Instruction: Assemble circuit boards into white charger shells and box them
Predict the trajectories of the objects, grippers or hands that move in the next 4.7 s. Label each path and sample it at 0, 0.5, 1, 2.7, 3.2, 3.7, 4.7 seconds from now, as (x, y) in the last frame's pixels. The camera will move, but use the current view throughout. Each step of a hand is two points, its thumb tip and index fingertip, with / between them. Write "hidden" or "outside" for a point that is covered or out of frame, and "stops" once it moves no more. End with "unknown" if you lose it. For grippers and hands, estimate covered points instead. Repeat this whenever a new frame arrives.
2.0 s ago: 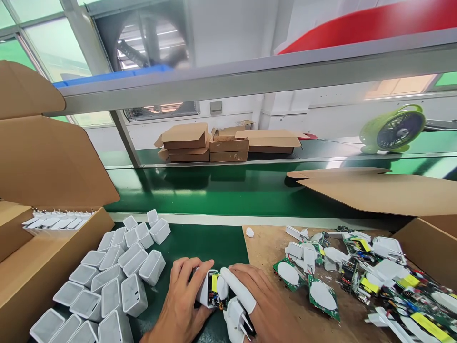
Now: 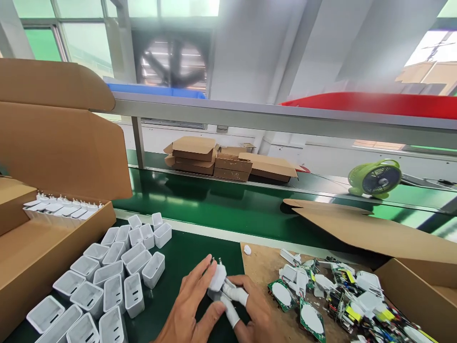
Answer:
white charger shell: (218, 289) (218, 298) (212, 304) (221, 248) stops
circuit board with white plug cap: (217, 279) (218, 293) (213, 301) (222, 240) stops
white charger shell: (134, 294) (134, 294) (134, 294) (134, 294) (157, 309) (187, 327) (195, 280)
circuit board with white plug cap: (281, 294) (281, 294) (281, 294) (281, 294) (276, 289) (247, 301) (212, 288)
left hand: (215, 303)/(215, 265) (220, 308)/(220, 300) (218, 311)/(222, 311) unknown
right hand: (228, 303)/(219, 290) (218, 321)/(218, 269) (217, 327)/(212, 274) (247, 291)/(239, 281) (292, 314)/(278, 300) (245, 279)/(234, 275) (231, 319)/(218, 294)

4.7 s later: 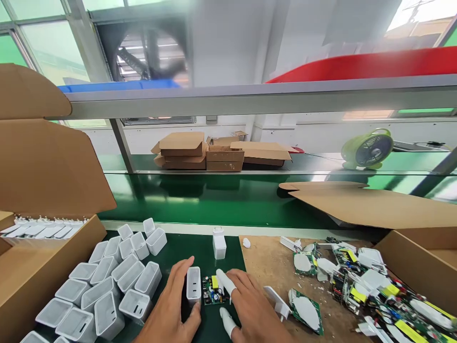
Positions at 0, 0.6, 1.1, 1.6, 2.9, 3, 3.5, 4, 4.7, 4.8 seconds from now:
white charger shell: (193, 285) (198, 289) stops
right hand: (235, 319)/(220, 294) (232, 311)/(219, 282) (231, 314)/(216, 286) (232, 311)/(215, 283) (228, 312)/(216, 282) (227, 311)/(214, 281) (227, 310)/(215, 280) stops

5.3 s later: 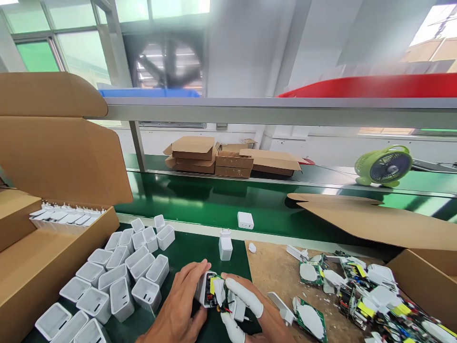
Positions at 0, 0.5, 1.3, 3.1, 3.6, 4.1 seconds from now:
white charger shell: (207, 289) (207, 289) (209, 295) hidden (198, 294) (201, 305)
circuit board with white plug cap: (217, 291) (216, 291) (210, 302) hidden (199, 290) (205, 293)
white charger shell: (246, 220) (246, 220) (246, 220) (227, 205) (306, 290) (189, 265)
left hand: (197, 300)/(206, 265) (196, 301)/(206, 265) (206, 304)/(214, 281) (234, 206)/(225, 208) (308, 298)/(289, 305) (202, 264)/(199, 267)
right hand: (237, 310)/(226, 280) (237, 312)/(227, 279) (229, 310)/(213, 286) unknown

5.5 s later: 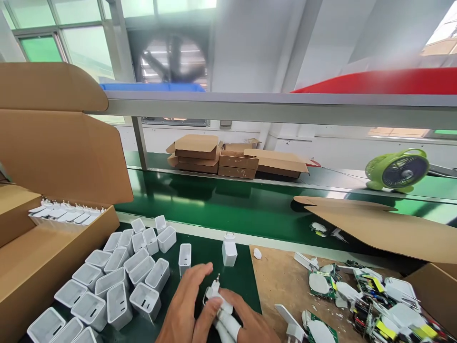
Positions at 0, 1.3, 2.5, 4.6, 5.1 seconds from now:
white charger shell: (218, 307) (226, 298) (225, 304) (222, 260) (222, 260)
circuit board with white plug cap: (217, 296) (227, 278) (228, 299) hidden hidden
circuit board with white plug cap: (319, 230) (319, 230) (319, 230) (339, 321) (323, 321)
circuit board with white plug cap: hidden (376, 255) (376, 255) (376, 255) (294, 247)
left hand: (211, 294)/(209, 268) (223, 315)/(223, 282) (227, 317)/(232, 290) (334, 308)/(322, 286) (291, 253)/(290, 241)
right hand: (241, 334)/(213, 298) (237, 287)/(224, 287) (236, 334)/(229, 294) unknown

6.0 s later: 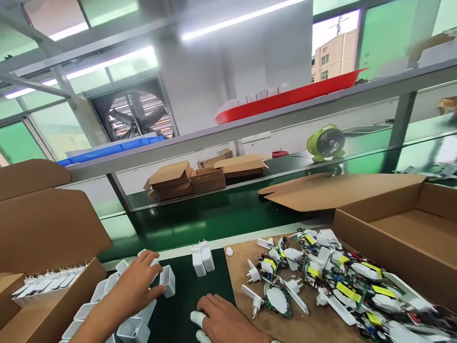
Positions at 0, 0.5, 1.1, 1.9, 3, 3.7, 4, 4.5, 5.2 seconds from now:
white charger shell: (168, 281) (197, 306) (201, 318) (185, 299) (188, 298) (191, 298) (190, 300) (195, 306) (194, 300)
circuit board with white plug cap: (277, 300) (273, 303) (268, 307) (200, 316) (189, 290) (188, 289) (184, 287) (189, 297) (185, 291)
left hand: (162, 286)/(163, 277) (198, 318)/(201, 322) (194, 332)/(199, 334) (180, 318)/(186, 275) (187, 306)/(183, 272) (185, 309)/(186, 272) (185, 309)/(185, 273) (194, 319)/(190, 277) (183, 289)/(192, 278)
right hand: (202, 338)/(200, 327) (236, 296)/(224, 284) (278, 308)/(269, 298) (223, 326)/(208, 294) (215, 308)/(191, 280) (213, 306)/(189, 275) (210, 298)/(188, 278) (201, 316)/(190, 293) (209, 302)/(196, 304)

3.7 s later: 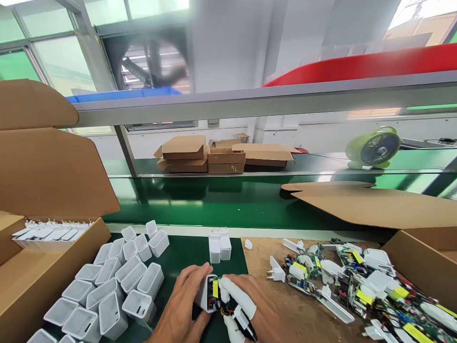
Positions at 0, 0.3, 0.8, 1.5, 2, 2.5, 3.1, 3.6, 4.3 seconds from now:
white charger shell: (208, 293) (206, 293) (212, 302) (213, 298) (215, 292) (214, 295) (216, 290) (217, 297) (210, 249)
circuit board with white plug cap: (217, 293) (216, 293) (218, 303) (212, 287) (211, 279) (211, 270) (216, 278) (217, 288) (209, 238)
left hand: (200, 301)/(209, 266) (199, 302)/(207, 267) (210, 316)/(213, 272) (205, 286)/(214, 274) (210, 292)/(200, 256) (220, 320)/(201, 258) (217, 303)/(215, 271) (218, 306)/(220, 291) (213, 258)/(214, 216)
right hand: (243, 316)/(219, 277) (244, 310)/(219, 281) (227, 326)/(216, 296) (234, 307)/(218, 305) (231, 302)/(210, 293) (221, 299)/(216, 287) (227, 302)/(226, 279) (233, 318)/(220, 281) (234, 317)/(221, 286)

